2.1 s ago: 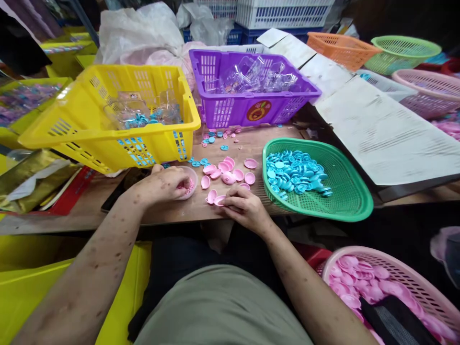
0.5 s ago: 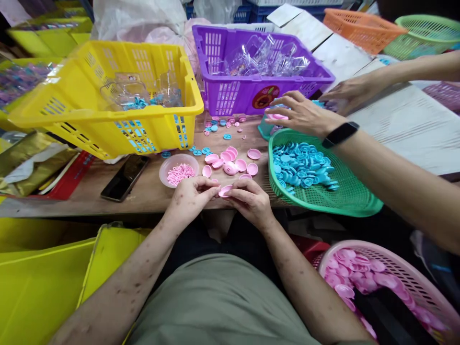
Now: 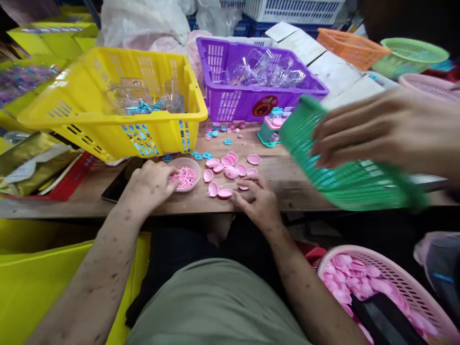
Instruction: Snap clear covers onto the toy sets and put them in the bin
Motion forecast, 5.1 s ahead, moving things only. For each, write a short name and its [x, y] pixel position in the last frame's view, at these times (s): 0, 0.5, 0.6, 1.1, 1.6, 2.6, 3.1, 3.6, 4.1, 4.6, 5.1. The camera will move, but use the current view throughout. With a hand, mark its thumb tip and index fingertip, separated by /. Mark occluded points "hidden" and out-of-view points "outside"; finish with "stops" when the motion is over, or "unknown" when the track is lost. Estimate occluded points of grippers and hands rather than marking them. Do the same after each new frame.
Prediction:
pink oval plastic shell: [244, 186] [245, 183] [251, 184] [251, 188] [230, 196] [229, 209] [231, 213] [239, 194] [230, 187] stops
pink oval plastic shell: [252, 172] [252, 172] [252, 172] [252, 172] [252, 172] [252, 172] [252, 172] [252, 172] [247, 177] [239, 204] [238, 216]
tiny pink plastic pin: hidden hidden hidden hidden hidden hidden hidden hidden hidden [220, 197] [229, 209]
left hand: [176, 179]/[177, 176] [174, 178]/[181, 173] [175, 174]/[183, 171] [186, 163]/[186, 161] [220, 189]/[219, 184] [227, 207]/[229, 202] [226, 213]/[232, 215] [198, 181]/[198, 176] [174, 177]/[174, 180] [221, 194]/[225, 188] [233, 211]/[235, 206]
right hand: [233, 192]/[234, 183] [249, 185]/[247, 185] [254, 182]/[252, 182] [257, 179]/[257, 177] [227, 208]/[231, 196] [228, 212]/[226, 213] [230, 216]/[227, 218] [235, 199]/[233, 195] [249, 178]/[247, 177] [237, 211]/[234, 210] [235, 225]/[233, 222]

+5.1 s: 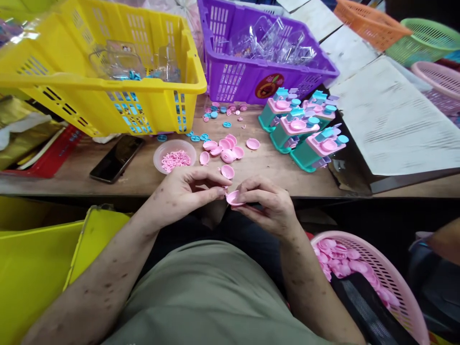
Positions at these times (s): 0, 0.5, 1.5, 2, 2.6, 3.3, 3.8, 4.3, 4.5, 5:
pink oval plastic shell: [235, 198] [235, 206] [231, 208] [251, 177] [238, 177] stops
pink oval plastic shell: [239, 152] [239, 152] [239, 152] [239, 152] [241, 155] [239, 193] [241, 207] [240, 211] [241, 200] [250, 171]
tiny pink plastic pin: [226, 191] [225, 204] [224, 208] hidden hidden hidden hidden hidden hidden hidden
tiny pink plastic pin: hidden hidden hidden hidden hidden [228, 184] [231, 204] [234, 209] hidden hidden
left hand: [229, 192]/[232, 188] [234, 205]/[227, 201] [222, 207]/[222, 209] [195, 155]/[190, 149] [177, 162]/[173, 164] [228, 183]/[233, 179] [233, 200]/[244, 196] [231, 209]/[243, 210] [235, 201]/[246, 192] [175, 163]/[173, 163]
right hand: [231, 207]/[229, 203] [233, 216]/[230, 214] [233, 218]/[230, 214] [249, 184]/[245, 183] [247, 154]/[247, 154] [237, 199]/[233, 197] [240, 215]/[235, 214] [240, 221]/[237, 220] [244, 206]/[240, 203] [257, 153]/[250, 149]

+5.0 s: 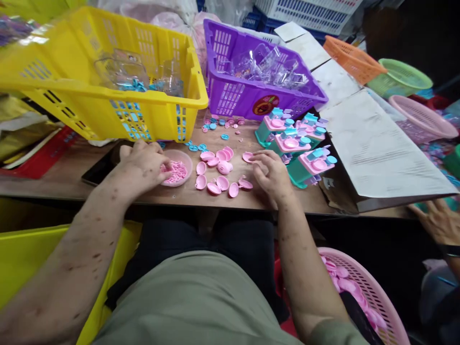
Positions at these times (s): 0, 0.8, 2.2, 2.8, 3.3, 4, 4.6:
pink oval plastic shell: [248, 157] [224, 198] [239, 225] [265, 187] hidden hidden [248, 176]
pink oval plastic shell: [224, 167] [224, 167] [224, 167] [224, 167] [225, 167] [232, 164] [233, 215]
left hand: [171, 172]/[169, 171] [209, 176]/[211, 175] [219, 217]/[237, 223] [177, 165]/[176, 164] [170, 169]/[167, 175] [177, 153]/[181, 151] [210, 205]/[225, 202]
right hand: [253, 168]/[246, 163] [214, 210]/[220, 203] [225, 236]/[230, 231] [257, 188]/[258, 189] [221, 167]/[220, 165] [229, 168]/[228, 153] [220, 225]/[226, 222]

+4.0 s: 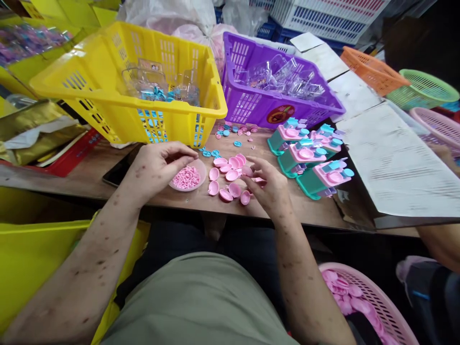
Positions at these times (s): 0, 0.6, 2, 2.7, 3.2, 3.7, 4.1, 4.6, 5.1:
pink oval plastic shell: [247, 172] [250, 225] [251, 253] [265, 208] [264, 197] stops
pink oval plastic shell: hidden hidden [241, 173] [241, 173] [241, 173] [250, 171] [250, 188] [254, 237] [263, 252]
tiny pink plastic pin: hidden [236, 214] [241, 249] hidden hidden hidden hidden hidden hidden
tiny pink plastic pin: hidden hidden hidden hidden hidden hidden hidden [238, 219] [248, 240]
left hand: [196, 160]/[199, 158] [230, 214]/[245, 212] [240, 243]/[248, 250] [233, 205]/[238, 188] unknown
right hand: [243, 176]/[243, 161] [237, 234]/[243, 232] [240, 264]/[246, 265] [260, 214]/[261, 212] [252, 174]/[251, 170] [249, 174]/[246, 167] [245, 193]/[247, 186] [246, 250]/[257, 251] [257, 269]/[270, 267]

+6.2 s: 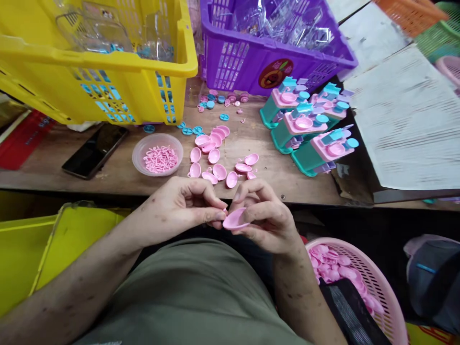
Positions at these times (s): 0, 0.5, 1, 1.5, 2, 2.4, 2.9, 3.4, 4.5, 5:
pink oval plastic shell: [236, 219] [277, 177] [272, 180] stops
pink oval plastic shell: [213, 155] [213, 155] [214, 157] [241, 165] [229, 206] [231, 215] [235, 217] [231, 194] hidden hidden
pink oval plastic shell: [195, 154] [195, 154] [195, 154] [195, 154] [195, 154] [195, 154] [195, 154] [195, 154] [210, 159] [204, 182]
left hand: [230, 216]/[223, 217] [179, 161]/[179, 148] [162, 162]/[159, 166] [167, 161]/[158, 166] [179, 168]/[179, 161] [223, 213]/[227, 210] [232, 215]/[231, 213] [218, 192]/[220, 177] [158, 139]/[160, 139] [176, 156]/[177, 149]
right hand: [230, 236]/[237, 227] [269, 186]/[273, 189] [209, 157]/[212, 153] [230, 167]/[228, 152] [218, 210]/[220, 211] [225, 219]/[223, 224] [229, 224]/[229, 228] [228, 197]/[225, 197] [208, 165]/[205, 164] [200, 185]/[195, 186]

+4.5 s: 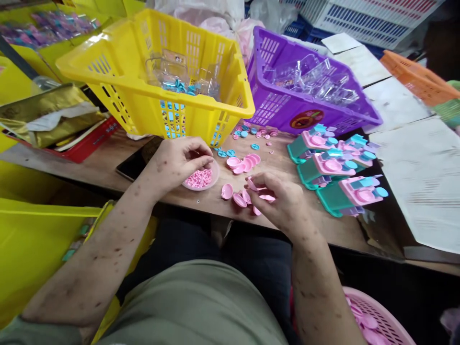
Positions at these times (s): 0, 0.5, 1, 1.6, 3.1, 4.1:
pink oval plastic shell: [252, 184] [250, 206] [249, 205] [243, 205] [243, 222] [240, 213]
left hand: [213, 160]/[213, 160] [232, 179]/[229, 172] [197, 158]/[202, 158] [196, 161]/[199, 159] [237, 209]/[242, 215] [235, 205]/[239, 211]
right hand: [249, 189]/[246, 188] [246, 208]/[243, 208] [247, 208]/[245, 207] [237, 209]/[235, 208] [238, 229]/[237, 228] [242, 219]/[238, 219]

